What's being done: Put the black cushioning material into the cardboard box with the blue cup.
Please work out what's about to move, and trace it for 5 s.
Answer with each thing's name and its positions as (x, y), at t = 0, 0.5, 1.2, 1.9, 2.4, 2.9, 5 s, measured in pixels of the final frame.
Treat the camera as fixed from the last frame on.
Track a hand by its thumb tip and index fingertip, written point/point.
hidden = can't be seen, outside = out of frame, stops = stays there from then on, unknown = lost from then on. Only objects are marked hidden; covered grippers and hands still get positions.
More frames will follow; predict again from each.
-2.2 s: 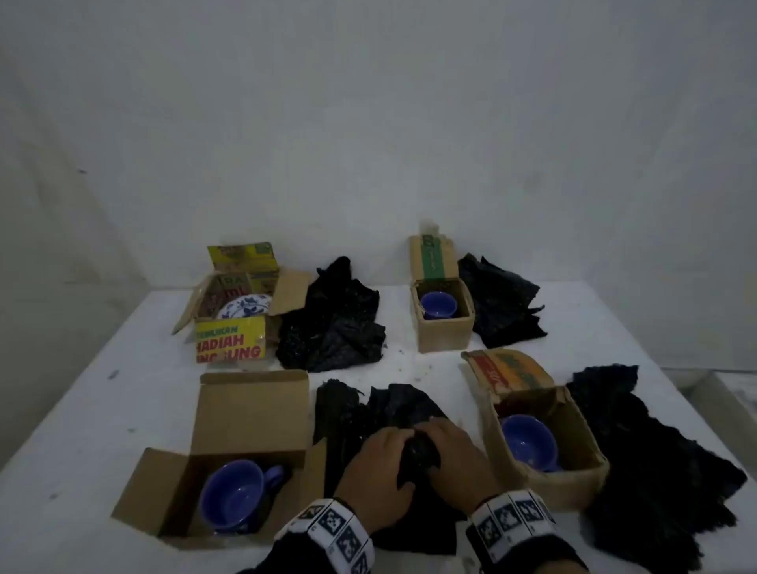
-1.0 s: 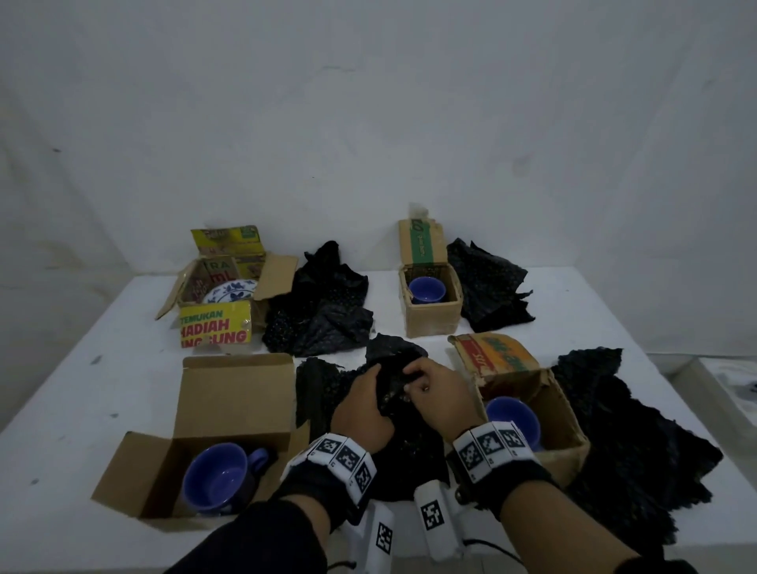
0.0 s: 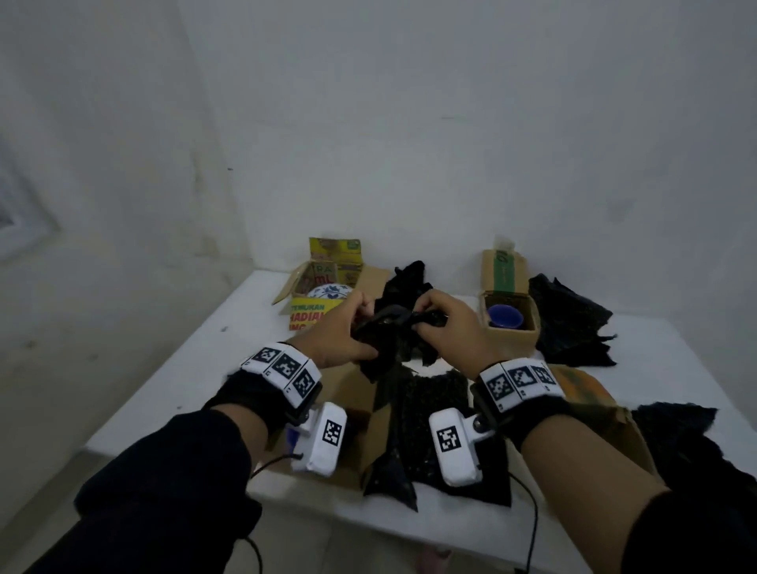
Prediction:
black crumpled bubble wrap piece: (396, 334) (314, 385) (297, 403) (288, 411) (282, 419) (281, 420) (276, 422)
left hand: (374, 351)/(371, 321) (278, 392)/(296, 383) (268, 408)/(288, 390) (267, 397)/(285, 387) (256, 424)/(285, 392) (267, 396)/(281, 383) unknown
right hand: (417, 327)/(417, 320) (346, 382)/(332, 382) (306, 419)/(322, 402) (286, 407)/(317, 411) (283, 421)/(292, 417) (279, 411)/(294, 405) (254, 428)/(283, 440)

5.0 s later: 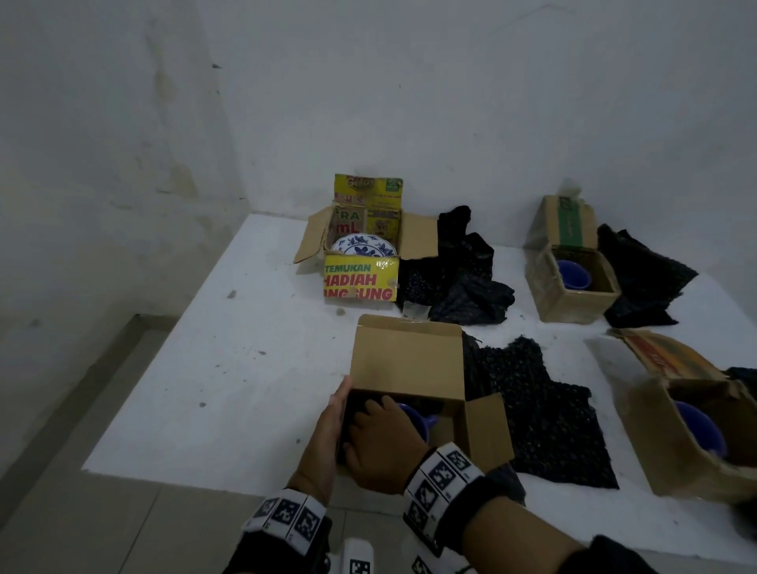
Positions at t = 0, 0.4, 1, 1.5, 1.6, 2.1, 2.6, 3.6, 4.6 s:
black ragged bubble wrap piece: (512, 372) (512, 372) (512, 372) (515, 372) (526, 370) (499, 373) (559, 362) (450, 379) (430, 419)
right hand: (340, 442)/(363, 443) (392, 431)/(397, 403) (389, 419)/(387, 395) (557, 375)/(557, 363) (561, 384)/(568, 375) (548, 420)/(548, 419) (627, 376)/(639, 374) (478, 392)/(482, 382) (442, 426)/(442, 405)

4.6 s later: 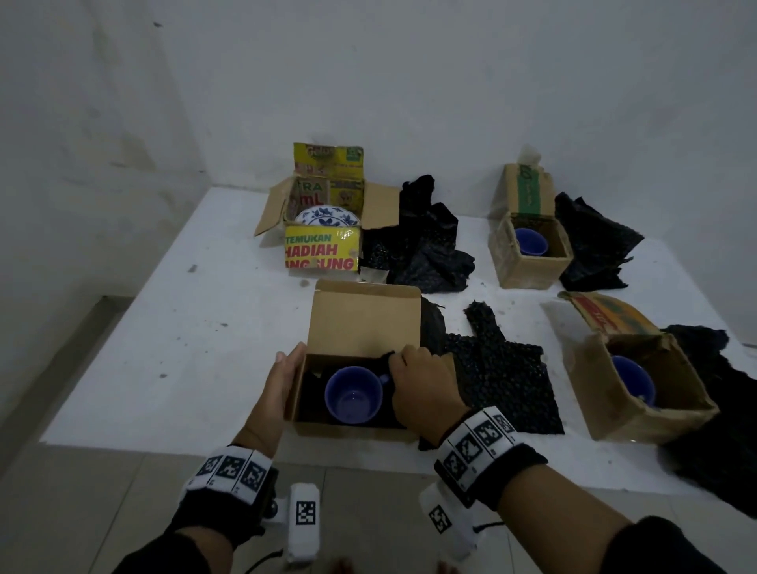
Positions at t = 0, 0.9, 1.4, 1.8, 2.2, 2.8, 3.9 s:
black ragged bubble wrap piece: (388, 381) (398, 380) (403, 386) (405, 395) (405, 395) (405, 395) hidden
long black wrap strip: (433, 334) (433, 334) (433, 334) (433, 334) (433, 334) (447, 359) (351, 351)
left hand: (299, 347)/(307, 343) (290, 366)/(305, 346) (299, 356)/(304, 342) (339, 360)/(326, 337) (494, 391)/(497, 387) (481, 429)/(476, 411) (305, 368)/(316, 356)
right hand: (394, 384)/(395, 366) (376, 392)/(382, 355) (359, 380)/(378, 348) (445, 358)/(437, 356) (487, 358)/(471, 350) (475, 379)/(461, 382) (400, 328)/(394, 337)

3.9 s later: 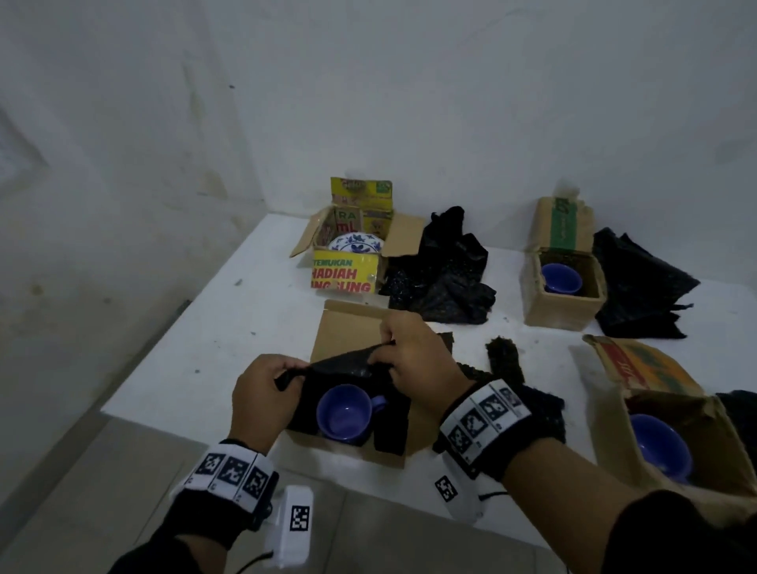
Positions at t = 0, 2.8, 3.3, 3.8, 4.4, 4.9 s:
long black wrap strip: (345, 369) (358, 391) (322, 386) (318, 383) stops
left hand: (295, 379)/(305, 369) (281, 371)/(305, 364) unknown
right hand: (379, 352)/(377, 361) (290, 421)/(302, 429) (309, 408)/(337, 384) (326, 399)/(337, 387) (329, 394)/(347, 383) (326, 405)/(354, 384)

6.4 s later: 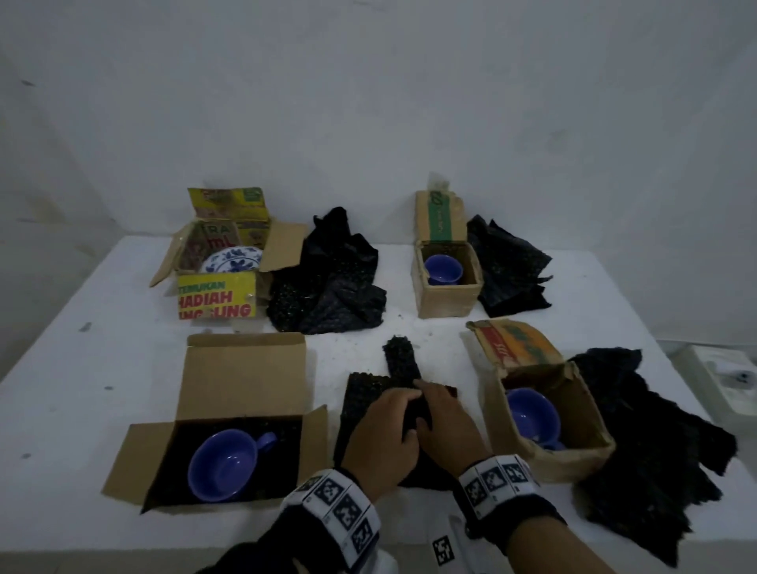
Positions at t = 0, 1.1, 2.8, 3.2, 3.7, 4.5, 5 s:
small black bubble wrap strip: (401, 360) (387, 361) (259, 481) (260, 485) hidden hidden hidden
left hand: (414, 419)/(421, 384) (372, 358)/(387, 352) (92, 456)/(145, 434) unknown
right hand: (421, 415)/(414, 379) (403, 367)/(403, 363) (233, 477)/(258, 484) (235, 513)/(262, 529) (223, 478)/(231, 436) (360, 409)/(362, 391) (445, 440)/(459, 416)

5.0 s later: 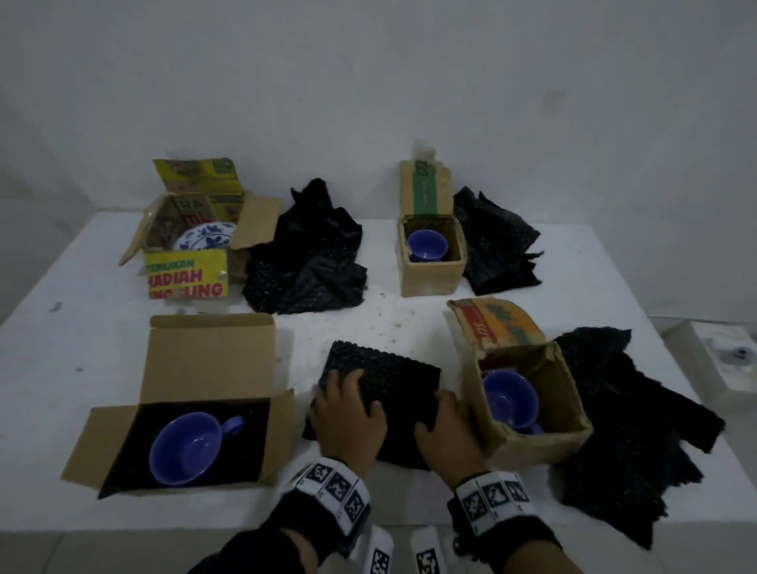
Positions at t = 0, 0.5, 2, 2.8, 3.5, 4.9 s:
square black bubble wrap sheet: (378, 402) (386, 409) (204, 427) (196, 433) (194, 438) (191, 446)
left hand: (375, 397)/(361, 369) (353, 407)/(330, 388) (149, 432)/(125, 396) (111, 424)/(132, 387) (118, 428)/(136, 390) (103, 427)/(137, 388)
right hand: (420, 422)/(436, 397) (421, 408)/(432, 396) (151, 490)/(151, 414) (179, 463)/(156, 443) (157, 491)/(170, 454) (168, 471)/(146, 429)

